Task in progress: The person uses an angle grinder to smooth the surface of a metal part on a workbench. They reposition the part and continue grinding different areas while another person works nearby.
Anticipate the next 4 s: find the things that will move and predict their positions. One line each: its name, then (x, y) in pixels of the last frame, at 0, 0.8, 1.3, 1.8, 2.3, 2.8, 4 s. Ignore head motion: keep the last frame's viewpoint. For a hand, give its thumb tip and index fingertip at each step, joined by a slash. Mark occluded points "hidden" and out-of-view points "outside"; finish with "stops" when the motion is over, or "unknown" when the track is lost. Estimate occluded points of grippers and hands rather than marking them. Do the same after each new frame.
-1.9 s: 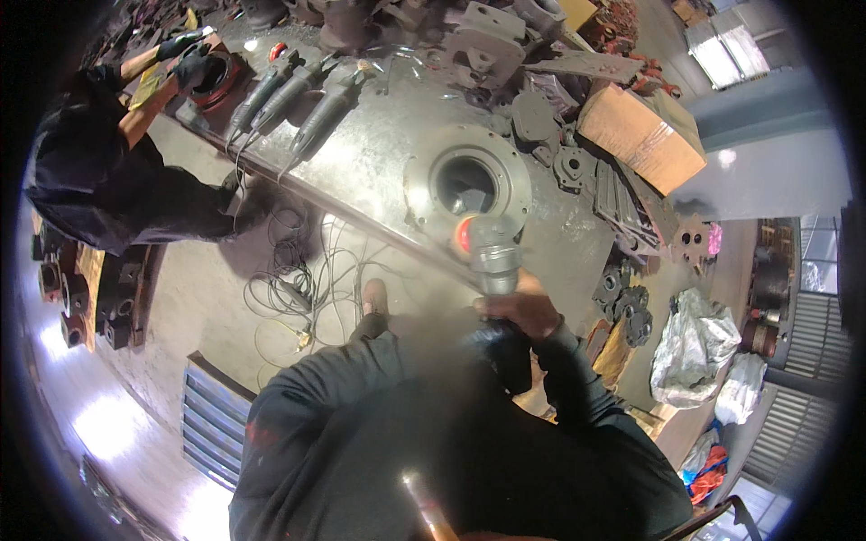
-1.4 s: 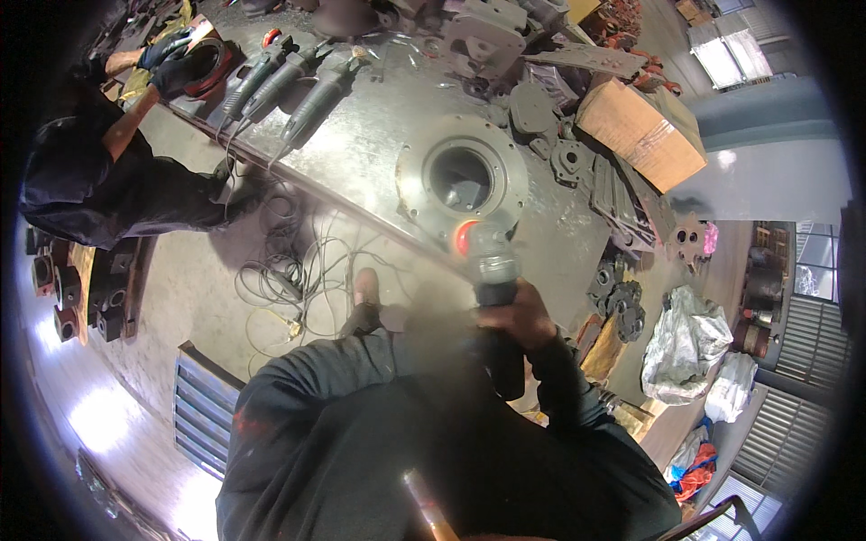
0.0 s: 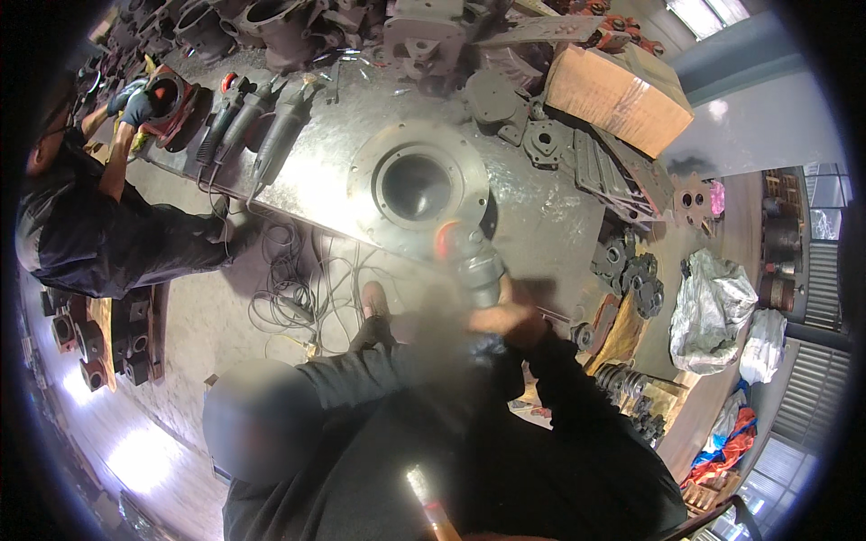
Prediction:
grey angle grinder with orange disc: (480, 279) (435, 269) (426, 272) (416, 248) (423, 257) (430, 261) (410, 226)
left hand: (478, 327)/(494, 324) (458, 317)/(476, 312) (453, 306)/(472, 298) (450, 295)/(470, 288) (444, 296)/(463, 288) (454, 297)/(471, 288) (435, 256)/(455, 251)
right hand: (474, 312)/(480, 284) (438, 305)/(431, 272) (430, 287)/(417, 276) (424, 284)/(419, 272) (421, 294)/(415, 274) (435, 305)/(418, 280) (405, 263)/(394, 239)

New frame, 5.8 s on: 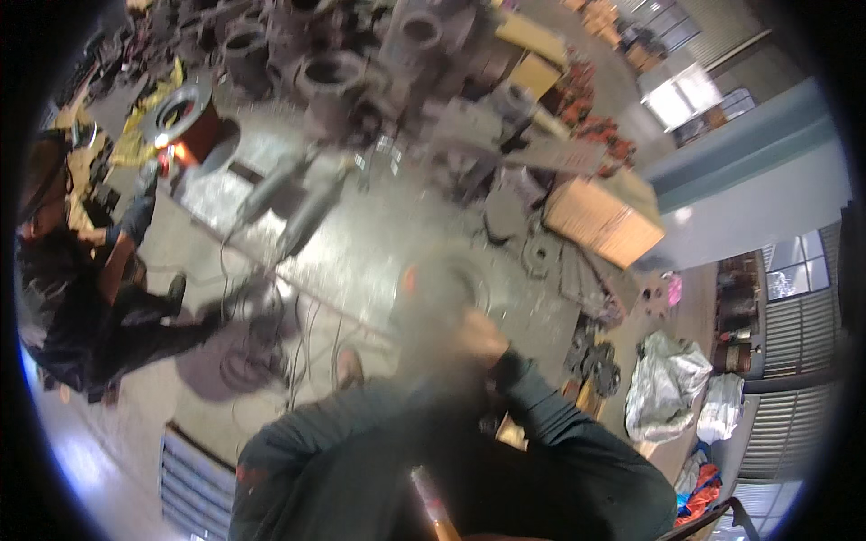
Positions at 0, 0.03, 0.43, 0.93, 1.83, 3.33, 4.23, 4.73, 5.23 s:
grey angle grinder with orange disc: (444, 316) (442, 316) (441, 328) (442, 331) (434, 322) (440, 293) (446, 289) (493, 301) (478, 299)
left hand: (453, 353)/(460, 347) (453, 354)/(459, 347) (441, 345)/(455, 341) (463, 353)/(476, 350) (455, 334)/(463, 324) (453, 305)/(458, 310) (457, 303)/(460, 302) (500, 311)/(506, 309) (477, 314)/(481, 307)
right hand: (439, 345)/(430, 333) (442, 343)/(432, 330) (460, 335)/(457, 330) (454, 398)/(455, 349) (444, 385)/(461, 344) (453, 352)/(461, 317) (450, 349)/(466, 306) (476, 347)/(494, 329) (472, 346)/(489, 322)

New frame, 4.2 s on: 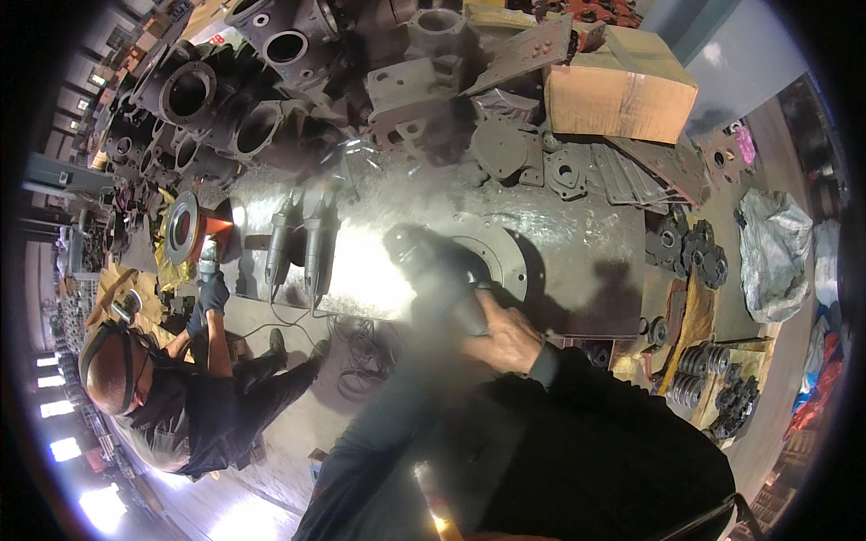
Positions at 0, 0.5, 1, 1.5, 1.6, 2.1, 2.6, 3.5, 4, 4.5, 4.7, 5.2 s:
grey angle grinder with orange disc: (441, 280) (509, 263) (492, 267) (500, 265) (499, 263) (464, 279) (449, 306) (461, 277) (464, 291) (461, 289) (460, 314) (464, 337)
left hand: (448, 297)/(469, 282) (514, 278)/(524, 269) (496, 285)/(504, 272) (491, 279)/(516, 270) (501, 280)/(523, 272) (477, 295)/(483, 284) (468, 320)/(472, 303) (476, 293)/(475, 279) (476, 301)/(484, 293) (481, 303)/(487, 287) (475, 327)/(480, 300) (476, 369)/(486, 350)
right hand: (465, 342)/(476, 284) (507, 321)/(530, 288) (496, 326)/(515, 287) (513, 325)/(527, 285) (508, 326)/(510, 287) (484, 334)/(490, 286) (490, 346)/(477, 320) (496, 335)/(491, 292) (494, 343)/(487, 308) (492, 353)/(482, 312) (494, 367)/(488, 332) (497, 393)/(507, 343)

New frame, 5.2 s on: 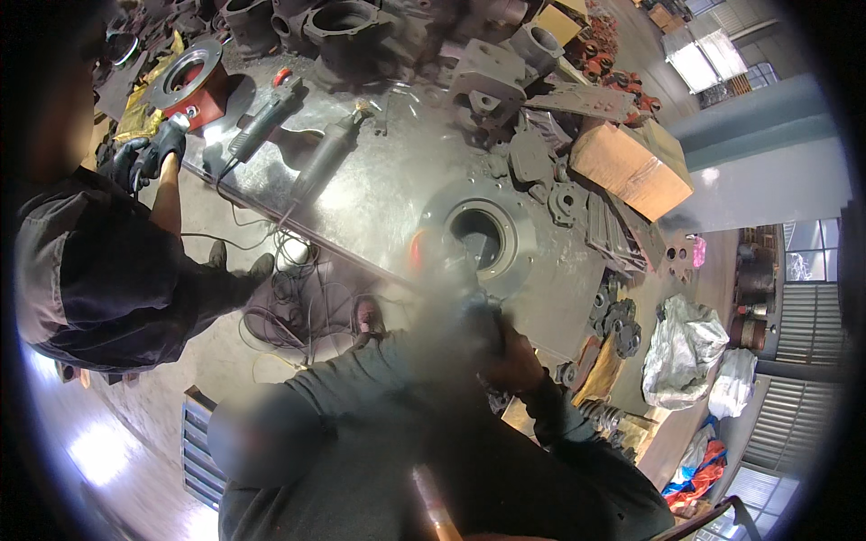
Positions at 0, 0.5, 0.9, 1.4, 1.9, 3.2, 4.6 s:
grey angle grinder with orange disc: (460, 295) (467, 307) (465, 295) (457, 283) (470, 325) (491, 325) (493, 336)
left hand: (473, 326)/(485, 311) (474, 325)/(483, 318) (464, 305)/(465, 291) (466, 294)/(474, 293) (487, 353)/(493, 347) (494, 352)/(496, 333) (486, 362)/(498, 352)
right hand: (472, 360)/(489, 317) (486, 373)/(489, 337) (481, 350)/(478, 338) (470, 344)/(473, 306) (483, 377)/(483, 344) (499, 384)/(503, 351) (504, 399)/(516, 364)

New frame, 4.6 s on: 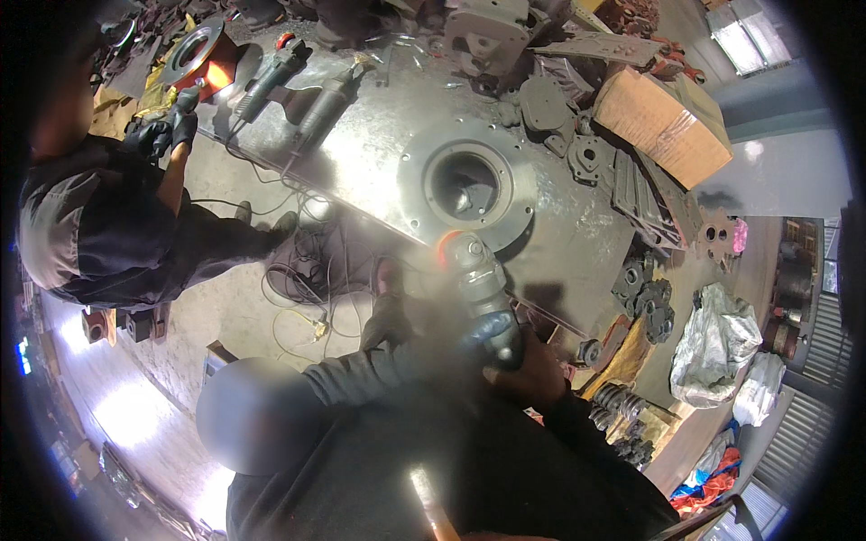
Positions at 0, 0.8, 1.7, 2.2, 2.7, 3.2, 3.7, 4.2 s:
grey angle grinder with orange disc: (486, 298) (479, 286) (493, 297) (471, 295) (472, 303) (493, 305) (515, 295) (501, 294)
left hand: (478, 327)/(492, 317) (477, 315)/(484, 305) (490, 328)/(499, 313) (488, 320)/(495, 312) (484, 325)/(498, 308) (501, 326)/(509, 317) (520, 326)/(526, 321) (508, 321)/(515, 306)
right hand: (486, 371)/(510, 333) (470, 358)/(483, 321) (488, 374)/(505, 336) (470, 368)/(494, 321) (479, 378)/(496, 342) (490, 376)/(504, 338) stops

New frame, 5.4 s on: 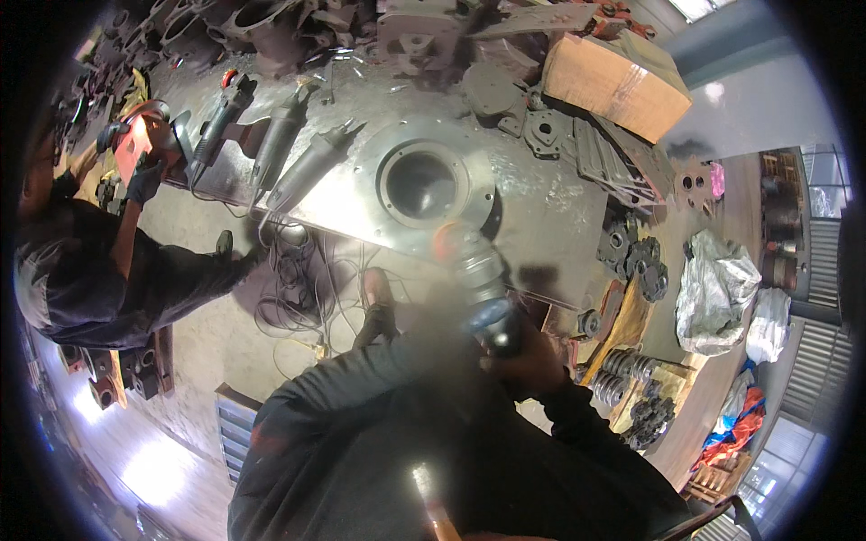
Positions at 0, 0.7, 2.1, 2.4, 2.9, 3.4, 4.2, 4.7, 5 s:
grey angle grinder with orange disc: (484, 287) (488, 288) (505, 249) (507, 255) (510, 269) (511, 247) (510, 217) (505, 213) (491, 200)
left hand: (493, 323)/(494, 297) (499, 319)/(504, 309) (505, 272)/(527, 275) (486, 294)/(503, 271) (483, 253)/(486, 249) (506, 278)/(517, 257) (503, 232)/(513, 211) (504, 205)/(510, 179) (478, 197)/(492, 182)
right hand: (481, 365)/(485, 326) (490, 360)/(497, 327) (509, 322)/(519, 298) (493, 323)/(506, 288) (490, 318)/(506, 285) (492, 322)/(506, 297) (495, 291)/(498, 278) (491, 279)/(491, 267) (482, 260)/(478, 262)

